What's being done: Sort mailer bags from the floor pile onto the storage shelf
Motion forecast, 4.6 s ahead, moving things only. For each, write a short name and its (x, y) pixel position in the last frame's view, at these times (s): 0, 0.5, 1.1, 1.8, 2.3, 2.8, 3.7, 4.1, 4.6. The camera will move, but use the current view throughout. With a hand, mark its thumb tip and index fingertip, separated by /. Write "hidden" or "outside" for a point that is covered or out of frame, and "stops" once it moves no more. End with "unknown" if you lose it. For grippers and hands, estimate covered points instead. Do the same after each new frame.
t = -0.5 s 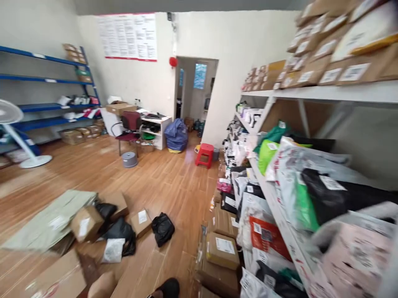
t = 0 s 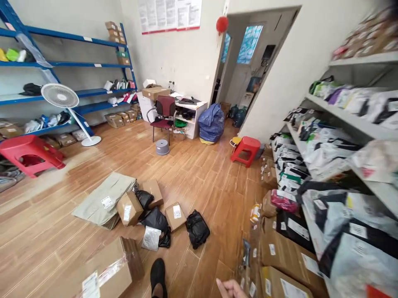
white plastic mailer: (151, 238) (151, 238) (155, 240) (178, 217) (178, 225) stops
small black mailer with white label: (165, 238) (165, 238) (164, 240) (188, 219) (180, 219) (178, 223) (178, 214) stops
flat dark grey mailer: (155, 221) (155, 221) (155, 221) (155, 221) (155, 221) (155, 221) (159, 225) (163, 236) (163, 236)

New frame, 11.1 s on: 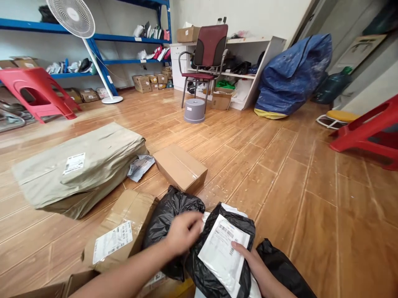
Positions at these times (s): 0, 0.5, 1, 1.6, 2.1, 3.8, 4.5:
small black mailer with white label: (202, 261) (202, 261) (202, 261) (202, 261) (202, 261) (217, 245) (258, 252)
small white envelope with barcodes: (224, 252) (224, 251) (225, 249) (226, 246) (227, 249) outside outside
light blue-grey mailer: (141, 166) (141, 166) (143, 165) (144, 163) (191, 210) outside outside
left hand: (194, 218)/(199, 217) (143, 187)/(141, 183) (146, 181)/(142, 180) (149, 179)/(141, 177) (209, 237)/(217, 237) (196, 258)/(200, 267) (239, 292)/(250, 268)

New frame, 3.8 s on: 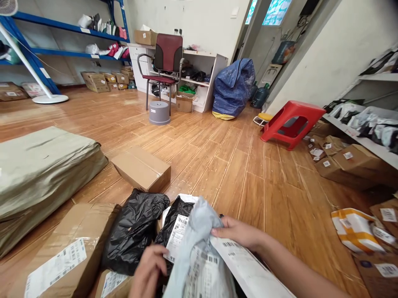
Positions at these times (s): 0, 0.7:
small black mailer with white label: (176, 229) (208, 224)
small white envelope with barcodes: (249, 269) (236, 264)
left hand: (154, 245)/(161, 253) (192, 258)/(201, 237)
right hand: (205, 230)/(206, 241) (209, 226)/(211, 221)

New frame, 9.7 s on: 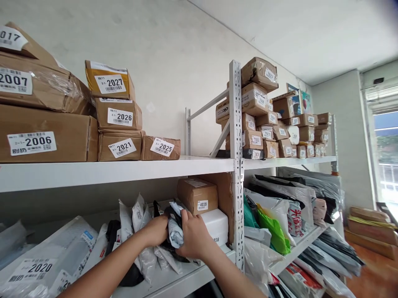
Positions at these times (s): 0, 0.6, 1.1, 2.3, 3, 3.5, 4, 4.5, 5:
small black mailer with white label: (175, 220) (176, 229) (180, 228) hidden hidden hidden hidden hidden hidden
small white envelope with barcodes: (178, 212) (182, 220) (186, 221) hidden hidden hidden hidden hidden hidden
light blue-grey mailer: (175, 233) (178, 245) (181, 245) hidden hidden hidden hidden hidden hidden
left hand: (168, 228)/(173, 222) (166, 240)/(167, 242) (163, 245)/(166, 248) outside unknown
right hand: (181, 251)/(181, 217) (182, 262)/(182, 223) (181, 258)/(186, 226) unknown

